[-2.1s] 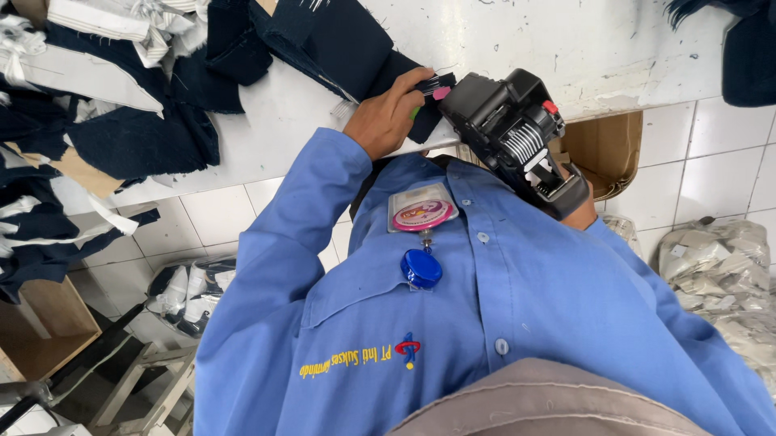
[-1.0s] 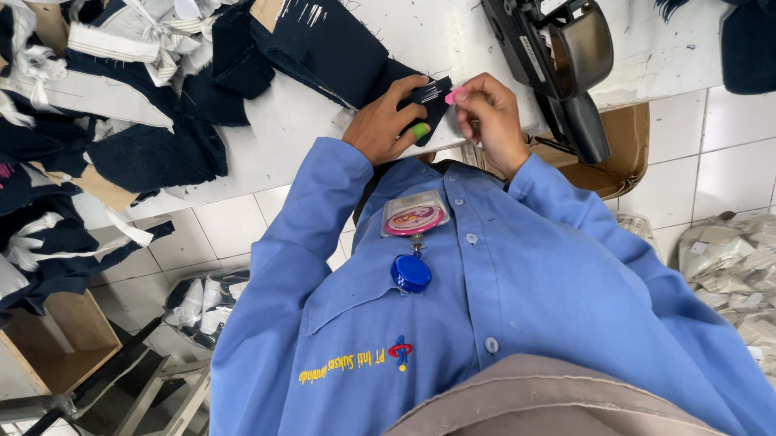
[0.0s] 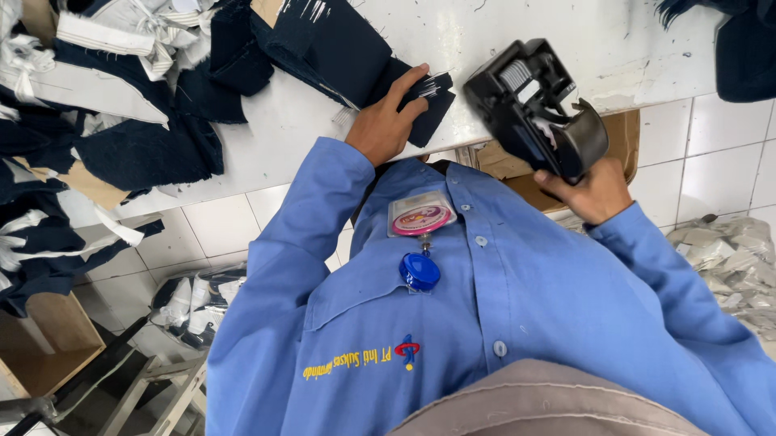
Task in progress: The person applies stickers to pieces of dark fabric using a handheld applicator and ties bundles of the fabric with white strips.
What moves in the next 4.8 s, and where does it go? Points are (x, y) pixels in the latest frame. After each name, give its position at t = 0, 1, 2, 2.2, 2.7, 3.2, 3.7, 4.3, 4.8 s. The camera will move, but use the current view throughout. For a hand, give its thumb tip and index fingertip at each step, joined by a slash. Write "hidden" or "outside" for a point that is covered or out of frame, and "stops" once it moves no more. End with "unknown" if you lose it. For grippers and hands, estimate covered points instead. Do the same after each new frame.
black handheld label applicator: (536, 109) (499, 132) (490, 140) (507, 131) (505, 137) (557, 72) stops
left hand: (406, 117)/(421, 114) (412, 123)/(421, 116) (412, 118)/(420, 119) (418, 135)/(422, 121) (411, 128)/(422, 124) (408, 132)/(427, 119) (403, 124)/(439, 104) (425, 127)/(439, 106) (414, 120)/(435, 112)
right hand: (537, 182)/(559, 187) (518, 202)/(535, 192) (515, 202)/(525, 165) (520, 203)/(542, 198) (525, 204)/(543, 194) (455, 146)/(448, 145) (438, 119)/(437, 131) (440, 112)/(447, 116) (449, 125)/(446, 130)

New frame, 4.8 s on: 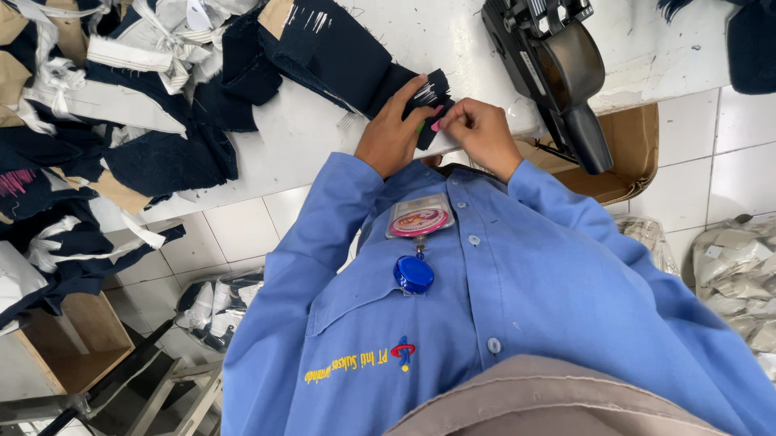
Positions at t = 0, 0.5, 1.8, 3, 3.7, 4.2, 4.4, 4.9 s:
black handheld label applicator: (552, 73) (552, 73) (528, 118) (496, 142) (509, 135) (506, 133) (503, 132) (537, 120)
left hand: (415, 125)/(435, 116) (327, 84)/(348, 70) (419, 135)/(427, 121) (418, 128)/(430, 117) (416, 127)/(424, 119) (422, 132)/(431, 122) (417, 126)/(423, 118) (423, 129)/(428, 124)
right hand: (450, 129)/(447, 133) (448, 123)/(466, 109) (542, 194)/(561, 182) (519, 202)/(536, 185) (523, 201)/(541, 186) (524, 199)/(545, 184) (519, 197)/(540, 183) (535, 189)/(556, 168)

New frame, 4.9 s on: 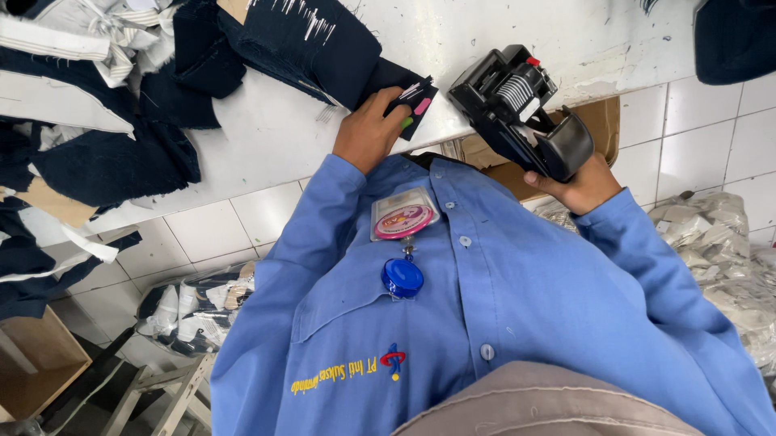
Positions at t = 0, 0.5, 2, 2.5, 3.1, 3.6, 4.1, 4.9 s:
black handheld label applicator: (521, 111) (498, 128) (496, 127) (532, 42) (526, 47) (526, 47) (530, 38) (517, 60)
stack of dark fabric pieces: (321, 53) (319, 52) (318, 52) (313, 41) stops
pink label roll strip: hidden hidden hidden hidden (535, 43) (520, 55) (580, 44) (564, 42)
left hand: (405, 122)/(410, 117) (407, 127)/(408, 116) (398, 120)/(410, 110) (322, 69)/(336, 55) (352, 82)/(347, 58) (446, 97)/(456, 73) (536, 79)/(545, 47) (532, 66)/(541, 56)
right hand: (520, 183)/(539, 160) (518, 195)/(537, 174) (516, 191)/(538, 172) (525, 112)/(566, 51) (572, 70)/(562, 55) (519, 85)/(518, 58) (578, 59)/(581, 44) (548, 57)/(552, 62)

